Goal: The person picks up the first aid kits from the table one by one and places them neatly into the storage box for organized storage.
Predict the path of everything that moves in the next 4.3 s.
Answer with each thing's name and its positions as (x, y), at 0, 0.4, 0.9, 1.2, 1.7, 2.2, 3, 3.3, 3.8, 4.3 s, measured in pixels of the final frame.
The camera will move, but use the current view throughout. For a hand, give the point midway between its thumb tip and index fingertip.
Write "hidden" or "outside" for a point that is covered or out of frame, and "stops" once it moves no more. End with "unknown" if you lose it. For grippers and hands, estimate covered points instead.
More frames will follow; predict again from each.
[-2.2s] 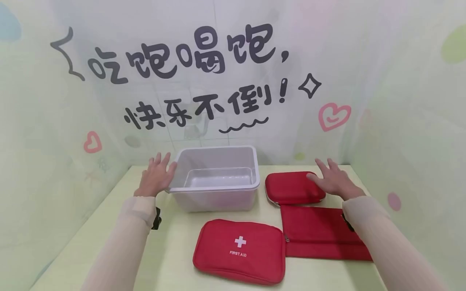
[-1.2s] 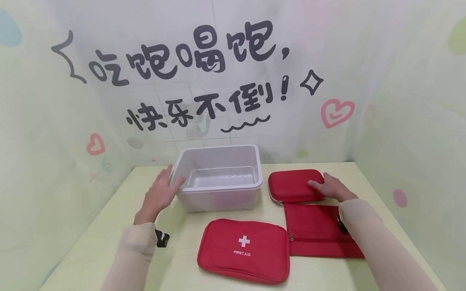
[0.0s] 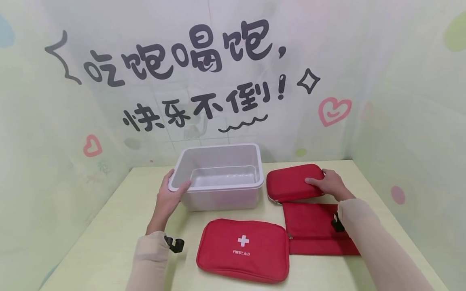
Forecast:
red hard-shell zip case: (295, 183) (294, 181) (300, 175) (304, 161) (294, 145) (269, 147) (242, 155) (236, 156) (224, 163) (226, 171)
right hand: (307, 177) (309, 171) (317, 164) (324, 155) (317, 142) (290, 141) (262, 147) (256, 148) (241, 150) (234, 158)

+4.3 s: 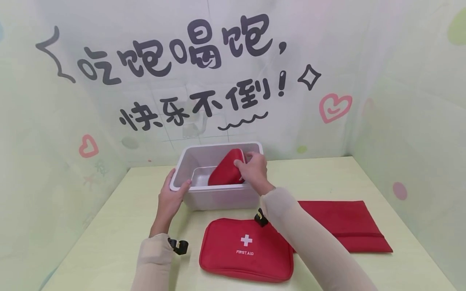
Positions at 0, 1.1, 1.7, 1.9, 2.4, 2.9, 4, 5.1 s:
right hand: (235, 157) (260, 146) (291, 160) (300, 170) (321, 182) (332, 192) (341, 202) (343, 198)

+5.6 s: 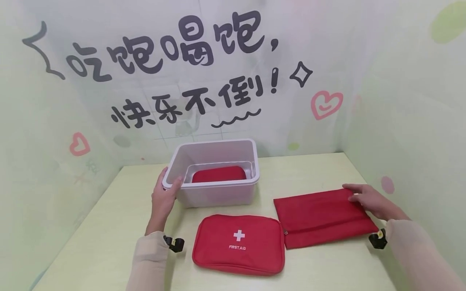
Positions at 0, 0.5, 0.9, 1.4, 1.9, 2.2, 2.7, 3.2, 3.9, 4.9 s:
flat red zipper pouch: (323, 217) (319, 209) (318, 201) (320, 174) (308, 156) (291, 153) (265, 153) (243, 157) (229, 160) (219, 168)
right hand: (339, 192) (334, 186) (335, 178) (345, 160) (337, 146) (320, 141) (295, 139) (271, 141) (253, 141) (242, 142)

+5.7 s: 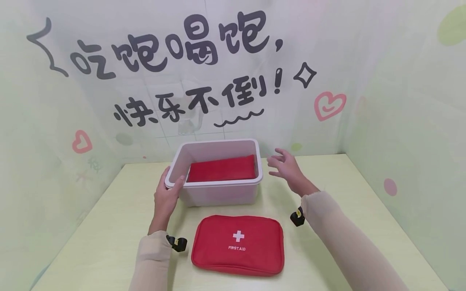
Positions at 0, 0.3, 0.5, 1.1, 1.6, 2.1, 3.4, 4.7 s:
red first aid bag with white cross: (238, 244) (238, 244) (238, 244) (238, 244) (238, 244) (238, 244) (239, 243) (248, 228)
right hand: (265, 153) (264, 167) (264, 176) (263, 196) (263, 209) (261, 218) (261, 230) (268, 204)

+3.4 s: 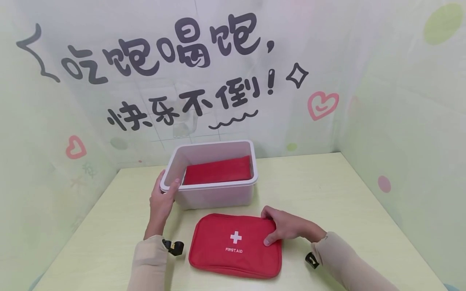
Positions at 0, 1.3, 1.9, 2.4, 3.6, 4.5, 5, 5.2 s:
red first aid bag with white cross: (235, 245) (243, 230) (245, 215) (241, 195) (226, 160) (216, 160) stops
right hand: (256, 231) (263, 205) (267, 188) (263, 171) (247, 139) (234, 138) stops

